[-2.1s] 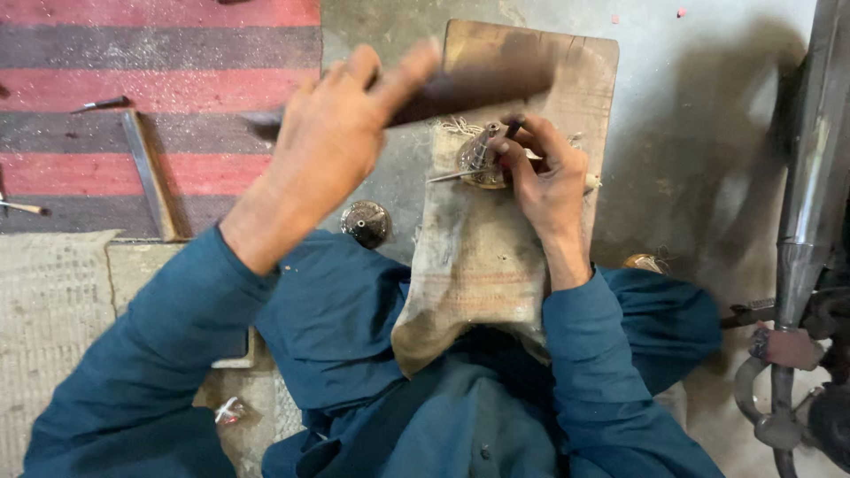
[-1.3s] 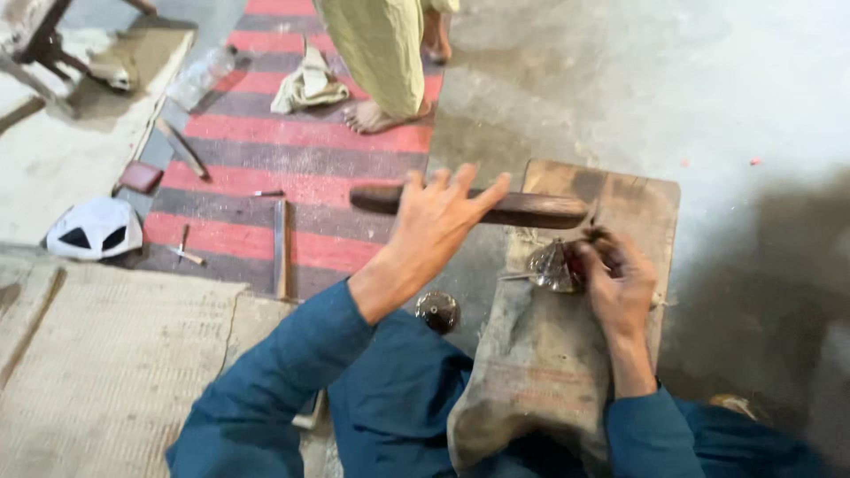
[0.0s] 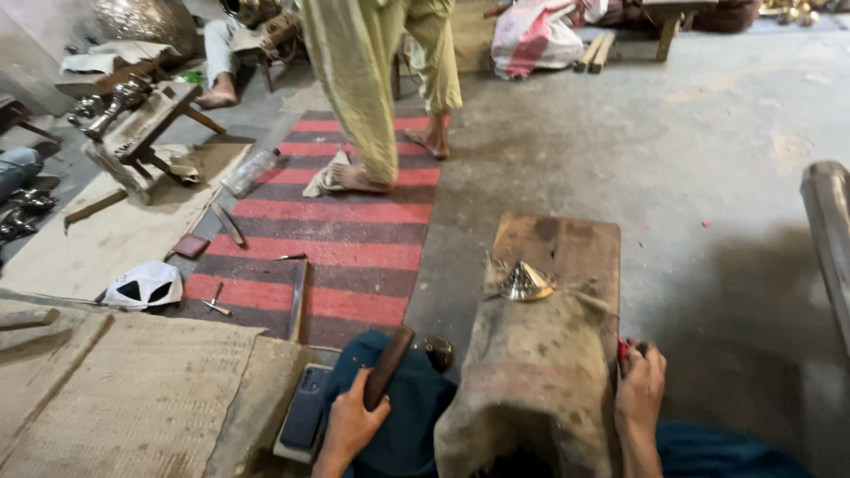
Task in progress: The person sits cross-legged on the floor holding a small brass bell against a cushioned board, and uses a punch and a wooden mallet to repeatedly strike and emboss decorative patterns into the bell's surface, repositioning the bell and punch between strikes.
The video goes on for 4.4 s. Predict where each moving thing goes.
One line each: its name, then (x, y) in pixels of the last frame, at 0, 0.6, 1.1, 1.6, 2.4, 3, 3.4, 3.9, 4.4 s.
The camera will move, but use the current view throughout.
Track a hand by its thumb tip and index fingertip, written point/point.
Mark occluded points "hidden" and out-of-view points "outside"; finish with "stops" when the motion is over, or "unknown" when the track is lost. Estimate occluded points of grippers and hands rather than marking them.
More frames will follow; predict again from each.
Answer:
dark wooden mallet stick: (382, 374) (348, 391) (329, 407) (358, 371) (372, 343) (384, 347) (387, 344) (420, 303) (484, 231)
small metal punch: (637, 349) (650, 376) (636, 372) (619, 362) (724, 344) (570, 269) (552, 271) (545, 267) (539, 262)
left hand: (399, 382)/(380, 351) (377, 403)/(364, 384) (354, 427)/(335, 410) (380, 387)/(354, 361) (392, 329)/(371, 320) (398, 350)/(370, 331) (396, 356)/(374, 352) (428, 334)/(419, 305) (462, 254)/(488, 206)
right hand: (641, 327)/(629, 316) (672, 344)/(657, 344) (651, 341)/(636, 341) (622, 324)/(600, 314) (713, 314)/(728, 311) (555, 269)/(560, 256) (544, 277)/(547, 260) (531, 268)/(537, 253) (523, 253)/(530, 239)

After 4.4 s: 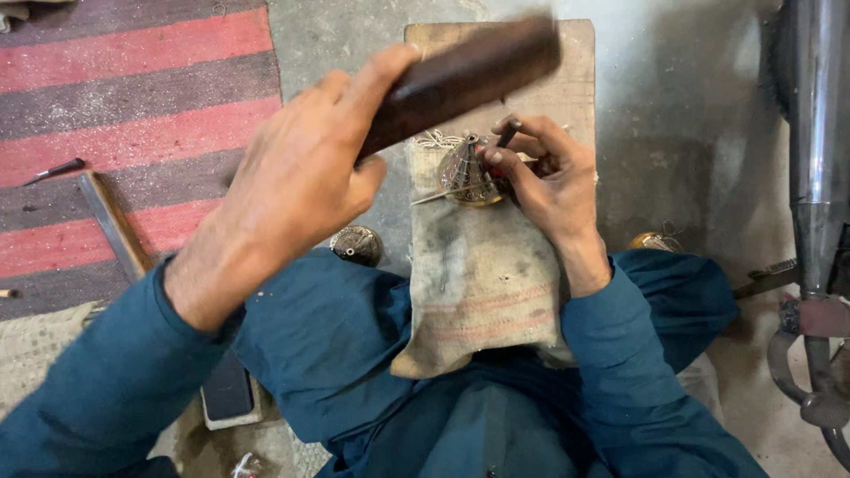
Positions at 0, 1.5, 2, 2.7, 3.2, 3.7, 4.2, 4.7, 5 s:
dark wooden mallet stick: (405, 106) (351, 99) (423, 79) (400, 90) (411, 82) (398, 76) (381, 77) (416, 54) (426, 55)
small metal punch: (503, 139) (501, 136) (506, 130) (505, 128) (505, 129) (503, 129) (498, 138) (501, 129) (504, 117)
left hand: (372, 155)/(403, 52) (360, 96)/(418, 40) (372, 135)/(425, 21) (350, 144)/(393, 44) (366, 132)/(417, 42) (357, 113)/(417, 39) (351, 87)/(421, 28) (363, 103)/(416, 19) (361, 117)/(419, 12)

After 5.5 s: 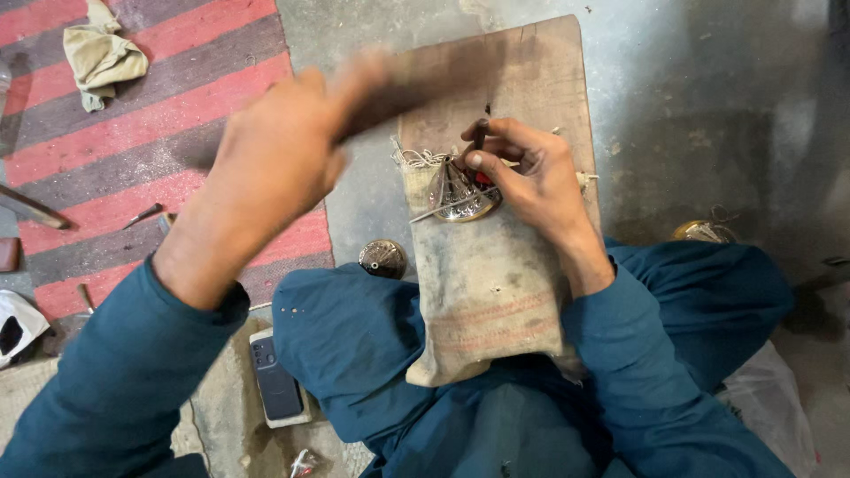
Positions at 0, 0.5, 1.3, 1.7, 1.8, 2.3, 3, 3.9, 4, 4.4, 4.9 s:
dark wooden mallet stick: (356, 106) (378, 286) (376, 299) (376, 299) (382, 293) (343, 226) (285, 206) (259, 201) (288, 187) (285, 183) (295, 165)
small metal punch: (477, 139) (531, 124) (609, 185) (496, 153) (491, 153) (479, 162) (471, 165) (477, 161) stops
left hand: (344, 150)/(381, 53) (379, 318)/(382, 258) (495, 214)/(489, 119) (423, 245)/(394, 182) (404, 310)/(389, 251) (375, 263)/(354, 218) (334, 196)/(348, 127) (326, 169)/(342, 115) (326, 173)/(343, 110) (324, 177)/(346, 104) (319, 160)/(355, 95)
right hand: (462, 149)/(458, 123) (523, 109)/(527, 87) (603, 144)/(615, 122) (482, 158)/(483, 132) (480, 160)/(483, 134) (471, 169)/(471, 142) (455, 162)/(458, 134) (466, 166)/(463, 135) (466, 165)/(462, 138) (469, 154)/(470, 126) (475, 163)/(472, 138)

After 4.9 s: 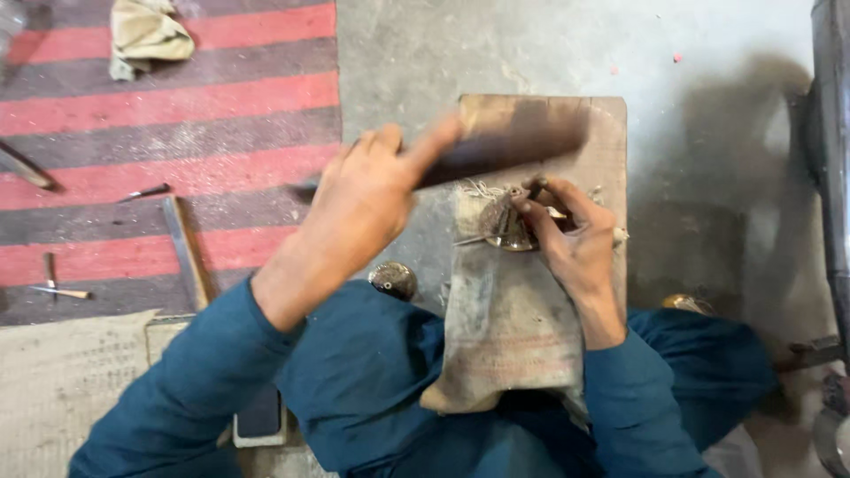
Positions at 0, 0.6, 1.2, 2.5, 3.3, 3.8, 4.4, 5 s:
dark wooden mallet stick: (445, 159) (431, 181) (466, 161) (419, 154) (463, 153) (474, 143) (477, 136) (469, 133)
left hand: (396, 168)/(456, 117) (396, 216)/(420, 151) (412, 185)/(462, 118) (394, 154)/(454, 115) (404, 190)/(445, 118) (427, 172)/(485, 101) (422, 162)/(474, 102) (415, 161)/(465, 99)

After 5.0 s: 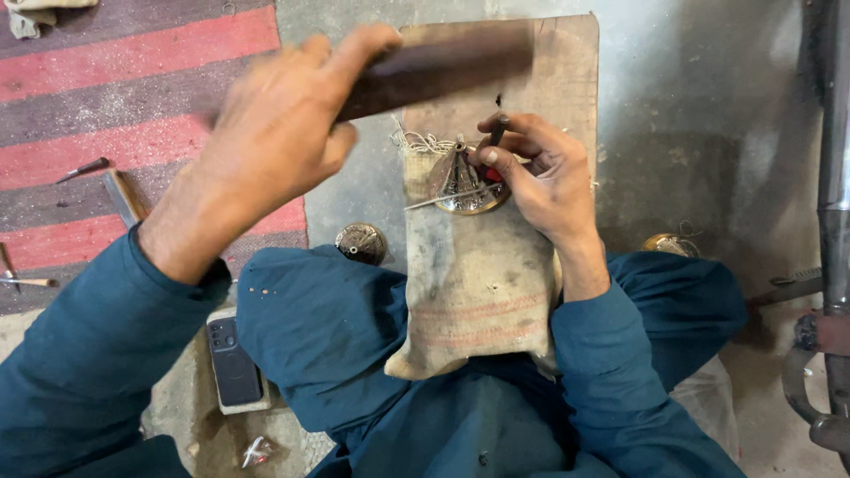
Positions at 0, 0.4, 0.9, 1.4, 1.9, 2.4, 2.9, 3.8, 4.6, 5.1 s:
dark wooden mallet stick: (375, 85) (366, 72) (346, 79) (336, 153) (354, 220) (370, 277) (364, 277) (316, 147) (309, 142) (370, 108)
small metal punch: (494, 135) (492, 136) (494, 131) (553, 115) (566, 117) (543, 142) (491, 146) stops
left hand: (343, 119)/(385, 36) (340, 107)/(387, 30) (326, 94)/(392, 26) (302, 206)/(313, 130) (441, 224)/(403, 149) (489, 219)/(492, 128) (371, 305)/(359, 268) (329, 143)/(375, 71) (336, 126)/(377, 70) (333, 117)/(379, 60)
right hand: (482, 146)/(484, 111) (480, 144)/(479, 114) (478, 134)/(483, 99) (555, 103)/(558, 81) (569, 91)/(576, 70) (528, 145)/(534, 117) (484, 158)/(487, 130) (477, 150)/(483, 117) stops

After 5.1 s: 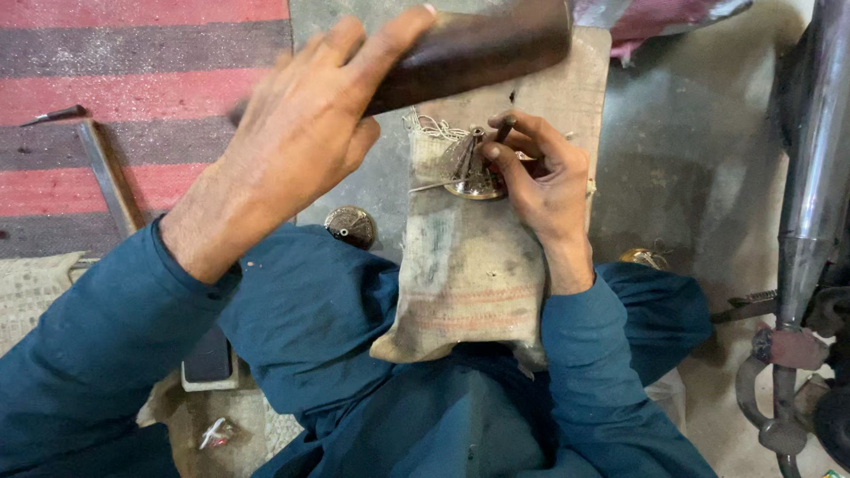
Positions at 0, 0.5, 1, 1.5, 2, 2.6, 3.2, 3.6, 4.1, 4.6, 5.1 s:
dark wooden mallet stick: (409, 73) (392, 81) (326, 74) (431, 45) (393, 77) (394, 70) (365, 67) (411, 54) (363, 78) (301, 250) (319, 233)
small metal punch: (501, 134) (507, 128) (506, 129) (509, 128) (506, 130) (505, 131) (504, 132) (511, 121) (512, 122) (532, 103) (471, 107)
left hand: (358, 85)/(416, 32) (357, 114)/(416, 30) (348, 74)/(415, 23) (378, 103)/outside (371, 98)/(431, 15) (371, 96)/(422, 13) (362, 88)/(419, 11) (366, 91)/(424, 6) (346, 77)/(414, 26) (338, 273)/(314, 243) (355, 271)/(322, 232)
right hand: (488, 141)/(495, 113) (492, 135)/(501, 107) (492, 135)/(500, 101) (494, 135)/(504, 104) (489, 135)/(499, 106) (490, 136)/(500, 102) (490, 137)/(496, 107) (495, 131)/(501, 107) (505, 128)/(512, 99) (530, 117)/(525, 96) (473, 124)/(461, 91)

